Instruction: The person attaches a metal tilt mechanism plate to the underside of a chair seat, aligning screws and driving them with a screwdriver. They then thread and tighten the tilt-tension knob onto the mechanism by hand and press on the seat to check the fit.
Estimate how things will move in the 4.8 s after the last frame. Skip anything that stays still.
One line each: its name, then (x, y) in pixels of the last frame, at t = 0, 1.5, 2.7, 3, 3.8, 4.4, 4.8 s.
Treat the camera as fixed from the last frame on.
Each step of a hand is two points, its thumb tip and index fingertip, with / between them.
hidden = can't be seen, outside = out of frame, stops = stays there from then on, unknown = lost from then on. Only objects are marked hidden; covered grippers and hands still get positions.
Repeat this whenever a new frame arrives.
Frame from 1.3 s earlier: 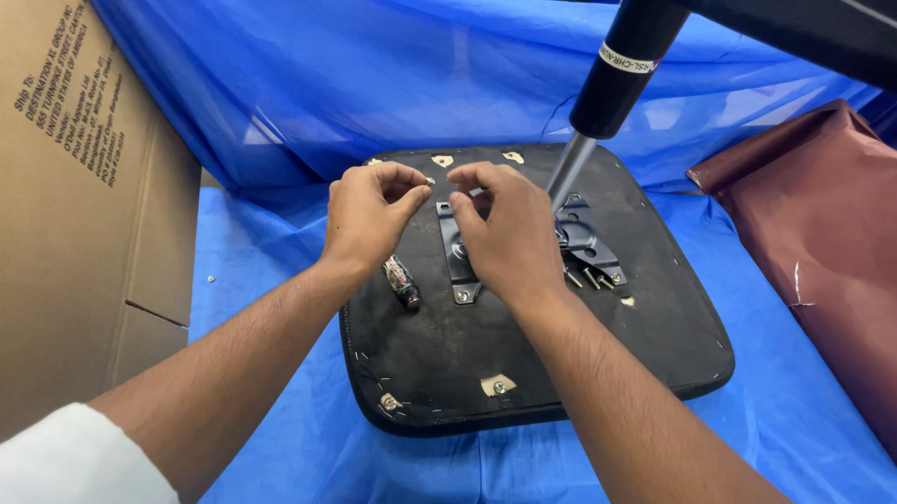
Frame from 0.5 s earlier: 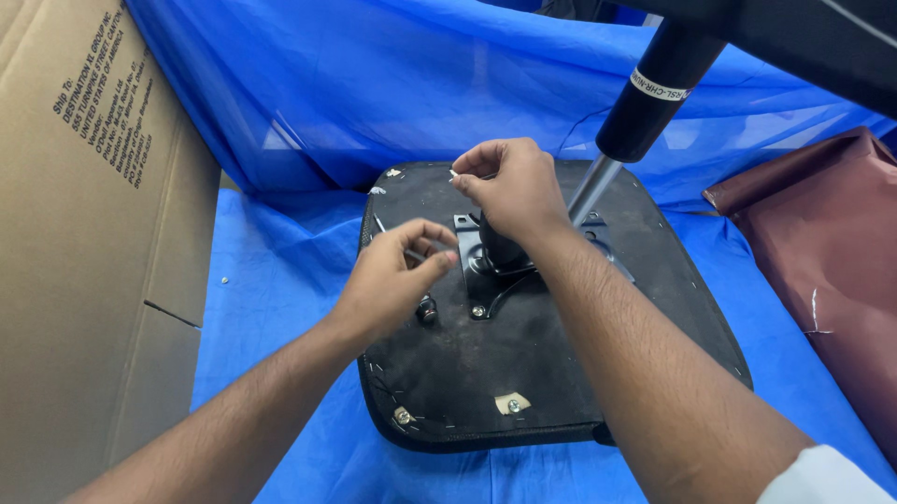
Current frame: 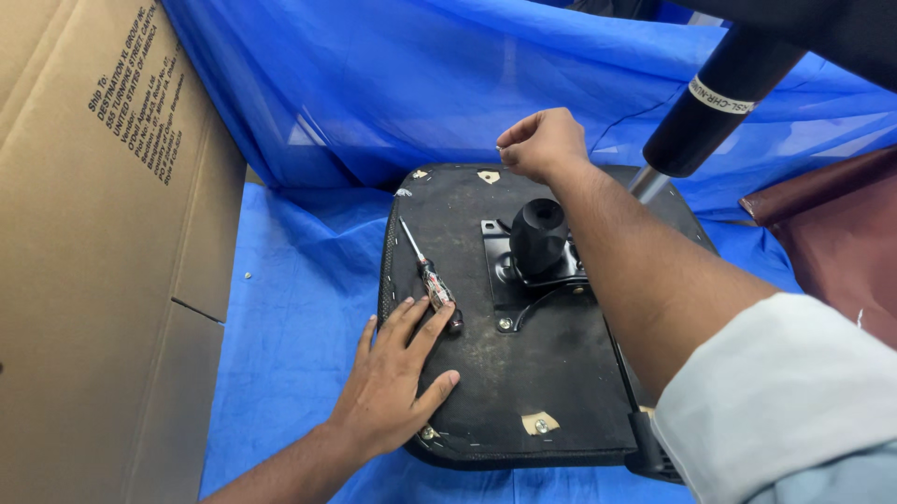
small metal screw: (499, 148) (506, 193) (511, 203) hidden hidden (512, 198) (512, 200)
left hand: (454, 375)/(449, 301) (490, 360)/(487, 307) (492, 362)/(488, 313) stops
right hand: (504, 156)/(503, 147) (509, 192)/(506, 188) (515, 199)/(517, 198) (522, 204)/(523, 190) (523, 206)/(511, 202) (515, 205)/(511, 190) (515, 206)/(510, 195)

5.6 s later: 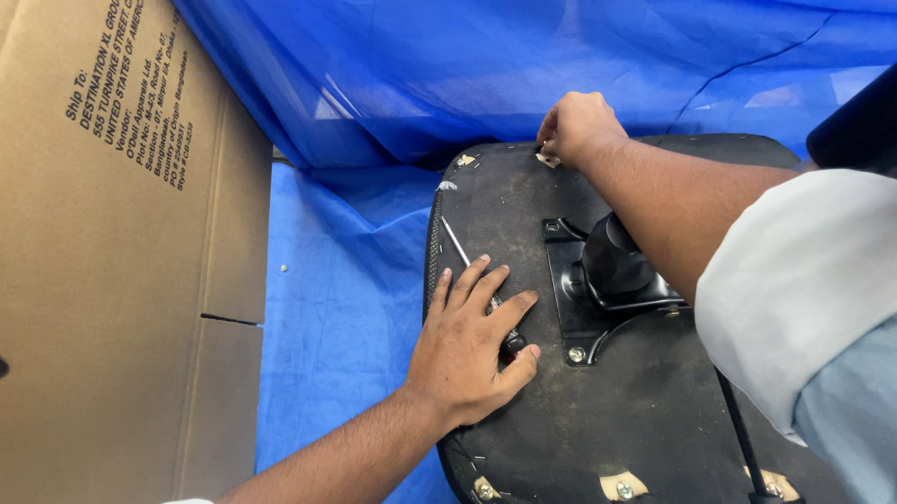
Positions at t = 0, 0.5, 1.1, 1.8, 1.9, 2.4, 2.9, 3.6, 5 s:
small metal screw: (540, 148) (547, 149) (555, 150) (549, 154) (550, 153) hidden hidden hidden (482, 173)
left hand: (531, 352)/(529, 294) (530, 351)/(528, 295) (527, 352)/(527, 294) (527, 351)/(528, 294) (527, 351)/(527, 295) (524, 350)/(525, 295) (526, 350)/(526, 293) (524, 348)/(525, 293) (438, 323)/(429, 255)
right hand: (550, 150)/(542, 142) (560, 153)/(552, 147) (557, 160)/(565, 147) (550, 165)/(555, 149) (550, 166)/(554, 148) (558, 156)/(550, 152) (559, 158)/(547, 154) (561, 144)/(551, 148) (739, 325)/(723, 295)

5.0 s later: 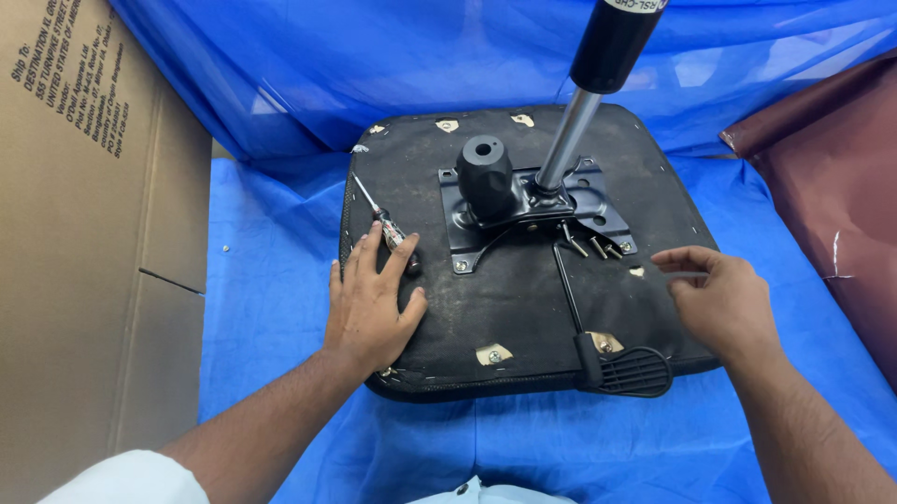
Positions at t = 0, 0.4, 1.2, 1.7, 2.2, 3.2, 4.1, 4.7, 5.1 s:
screwdriver with red and black handle: (390, 230) (390, 230) (390, 230) (390, 230) (323, 238) (328, 251) stops
black chair seat with tilt mechanism and gas lift: (526, 241) (526, 241) (511, 241) (497, 240) (474, 235) stops
left hand: (420, 294)/(410, 235) (412, 292)/(404, 235) (401, 290)/(393, 234) (385, 290)/(376, 234) (354, 278)/(351, 242) (353, 280)/(356, 269) stops
right hand: (674, 282)/(660, 259) (625, 221)/(674, 184) (539, 53)/(567, 25) (509, 94)/(530, 59) (568, 256)/(578, 235) (554, 213)/(575, 220) (517, 232)/(518, 212) (513, 236)/(509, 218) (497, 226)/(508, 222)

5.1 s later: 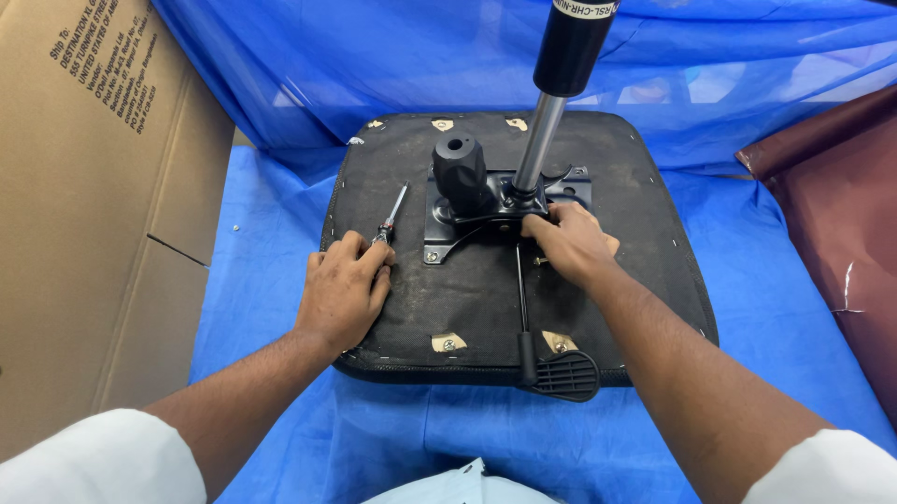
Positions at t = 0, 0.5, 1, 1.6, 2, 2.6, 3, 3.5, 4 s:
small metal screw: (579, 255) (579, 255) (579, 255) (579, 255) (579, 255) (579, 255) (579, 255) (578, 248) (567, 231)
left hand: (388, 272)/(391, 263) (390, 270)/(393, 261) (403, 271)/(400, 238) (401, 270)/(405, 242) (400, 270)/(404, 242) stops
right hand: (528, 232)/(539, 229) (524, 254)/(551, 180) (526, 256)/(546, 181) (528, 259)/(546, 179) (530, 254)/(545, 177) (528, 253)/(547, 177) (567, 197)/(575, 179) (570, 261)/(574, 241) (566, 237)/(573, 223)

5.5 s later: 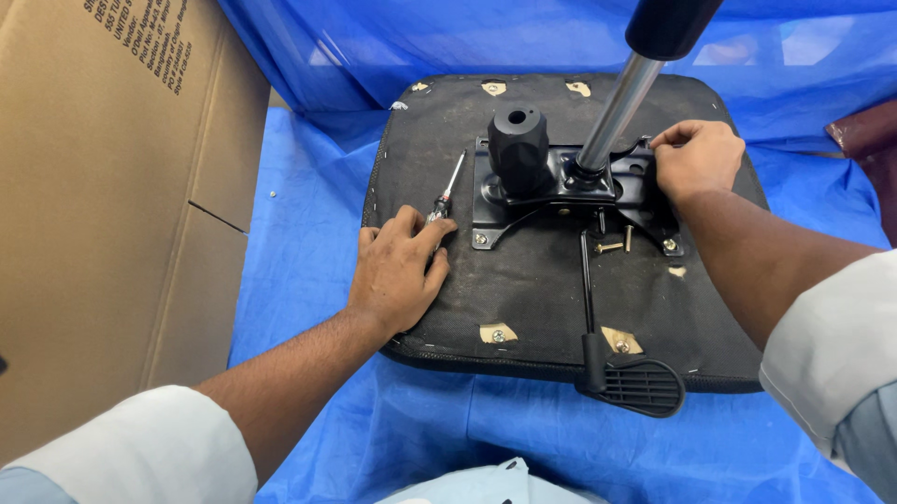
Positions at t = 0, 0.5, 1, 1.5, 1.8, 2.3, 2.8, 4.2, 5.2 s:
screwdriver with red and black handle: (440, 207) (439, 205) (437, 205) (436, 206) (414, 189) (529, 144) (747, 88) (705, 43) (678, 58)
left hand: (443, 253)/(452, 225) (439, 250)/(448, 224) (439, 251)/(449, 225) (434, 243)/(445, 217) (424, 191)/(407, 176) (592, 151)/(541, 150) (479, 252)/(450, 192) (455, 287)/(440, 231) (457, 288)/(441, 230)
right hand: (665, 150)/(658, 144) (649, 143)/(644, 132) (645, 148)/(643, 139) (648, 149)/(643, 139) (677, 105)/(670, 97) (536, 218)/(531, 182) (698, 119)/(700, 106) (677, 66)/(703, 32) (660, 83)/(694, 45)

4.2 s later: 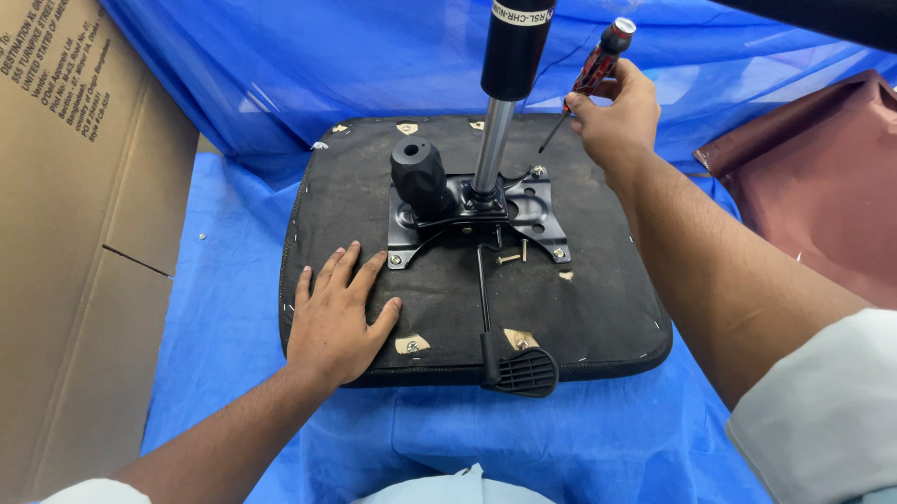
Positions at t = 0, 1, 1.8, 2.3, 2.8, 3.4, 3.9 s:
screwdriver with red and black handle: (589, 81) (573, 93) (574, 100) (564, 98) (557, 105) (547, 111) (541, 126)
right hand: (569, 100)/(586, 72) (560, 114)/(584, 82) (573, 75)/(598, 66) (566, 62)/(584, 51) (564, 64)/(570, 60) (552, 68)/(566, 68) (527, 86)/(557, 93)

